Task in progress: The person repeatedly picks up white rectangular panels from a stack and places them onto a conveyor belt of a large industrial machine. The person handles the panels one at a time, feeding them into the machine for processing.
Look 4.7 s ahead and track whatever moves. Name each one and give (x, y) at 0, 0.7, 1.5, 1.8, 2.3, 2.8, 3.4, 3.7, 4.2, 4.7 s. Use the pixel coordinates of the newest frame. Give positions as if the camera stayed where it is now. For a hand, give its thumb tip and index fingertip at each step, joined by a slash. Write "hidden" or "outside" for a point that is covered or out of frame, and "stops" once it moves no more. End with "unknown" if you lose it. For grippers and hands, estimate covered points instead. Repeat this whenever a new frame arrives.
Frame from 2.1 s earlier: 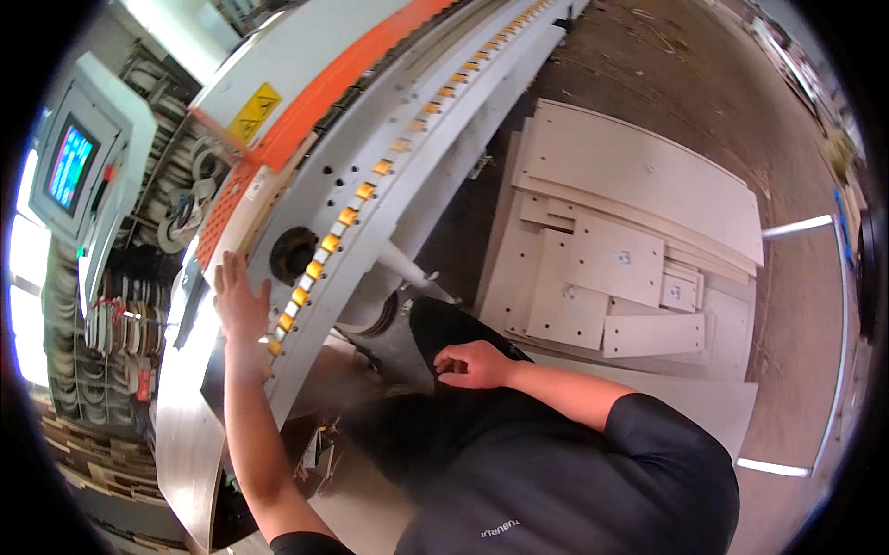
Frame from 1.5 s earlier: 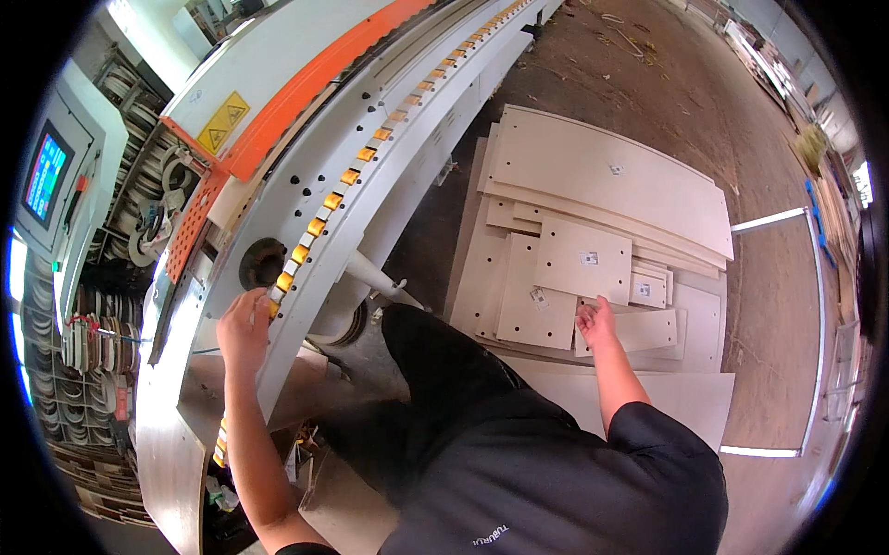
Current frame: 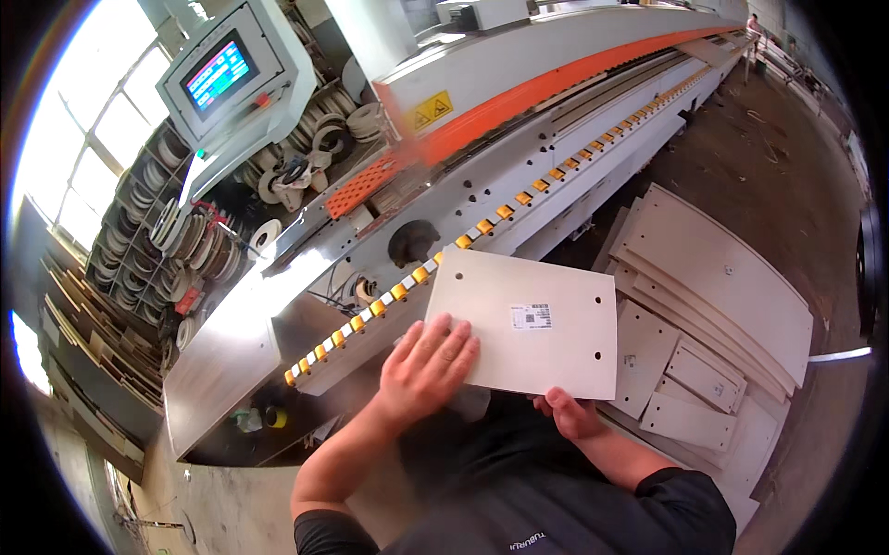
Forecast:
white rectangular panel with four holes: (525, 322) (348, 243) (343, 233) (367, 214) (471, 185) (545, 141) stops
white rectangular panel with four holes: (640, 358) (640, 358) (640, 358) (640, 358) (640, 358) (640, 358) (615, 353) (622, 350) (579, 352) (459, 344)
left hand: (458, 355)/(470, 341) (325, 299)/(318, 274) (339, 289)/(331, 274) (358, 272)/(352, 257) (395, 238)/(393, 222) (418, 278)/(416, 267) (419, 278)/(417, 265) (422, 278)/(419, 266) (468, 323)/(489, 307) (404, 335)/(413, 325)
right hand: (547, 391)/(540, 389) (514, 431)/(514, 422) (511, 422)/(513, 418) (506, 420)/(508, 416) (534, 406)/(535, 401) (645, 389)/(663, 386) (614, 397)/(617, 408) (624, 389)/(624, 390) (612, 412)/(603, 391) (572, 371)/(546, 392)

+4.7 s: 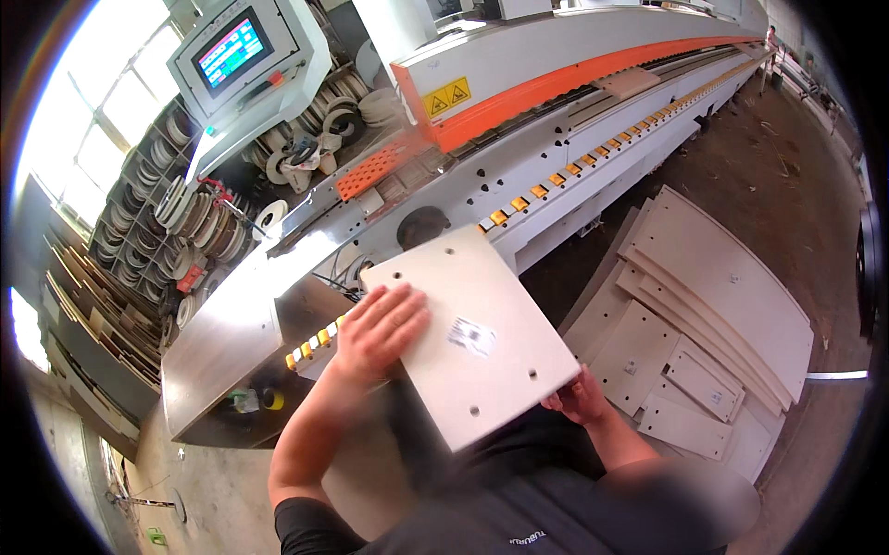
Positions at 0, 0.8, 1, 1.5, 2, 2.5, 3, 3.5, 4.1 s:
white rectangular panel with four holes: (469, 334) (366, 218) (379, 205) (450, 178) (631, 78) stops
white rectangular panel with four holes: (632, 359) (632, 359) (632, 359) (632, 359) (632, 359) (630, 326) (626, 328) (628, 321) (525, 324)
left hand: (411, 323)/(422, 313) (373, 264)/(355, 232) (390, 245)/(370, 216) (439, 205)/(429, 182) (461, 259)/(463, 233) (467, 258)/(465, 230) (466, 260)/(464, 230) (462, 264)/(467, 231) (447, 327)/(463, 316)
right hand: (578, 368)/(551, 388) (532, 411)/(523, 416) (532, 411)/(524, 415) (531, 408)/(527, 411) (626, 401)/(630, 417) (619, 410)/(616, 421) (625, 393)/(619, 403) (630, 407)/(621, 406) (602, 374)/(573, 393)

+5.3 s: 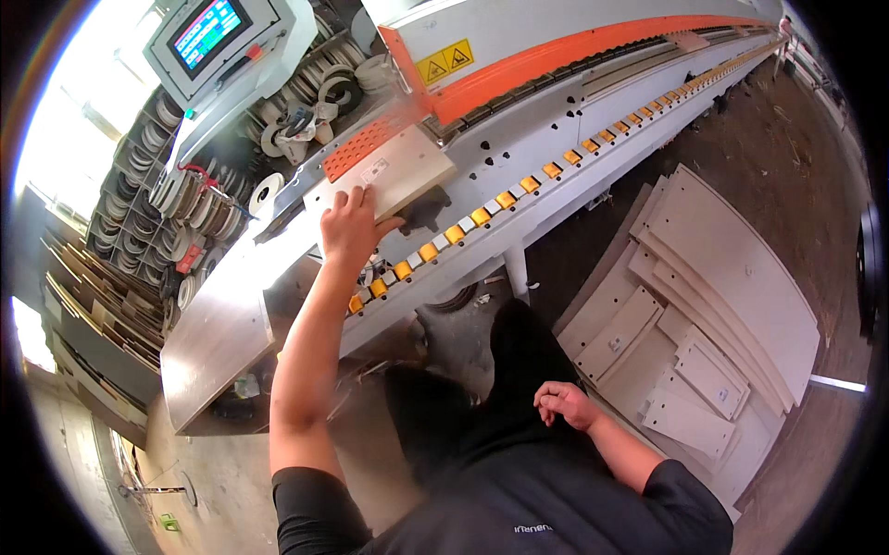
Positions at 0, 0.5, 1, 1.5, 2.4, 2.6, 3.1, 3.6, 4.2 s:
white rectangular panel with four holes: (382, 182) (492, 148) (684, 36) stops
narrow white grooved panel: (618, 334) (618, 334) (618, 334) (600, 292) (523, 348) (471, 301) (349, 204) (347, 190) (374, 171)
left hand: (398, 223)/(370, 188) (456, 202)/(449, 173) (461, 266)/(461, 223) (462, 263)/(459, 224) (471, 364)/(475, 335) (418, 341)/(404, 307) (326, 258)/(311, 238) (323, 234)/(310, 215) (352, 244)/(334, 212)
right hand: (542, 400)/(538, 406) (565, 383)/(569, 378) (631, 343)/(616, 322) (601, 323)/(613, 291) (530, 367)/(537, 338) (513, 372)/(523, 349) (517, 407)/(518, 390) (518, 398)/(521, 383) (516, 394)/(517, 381)

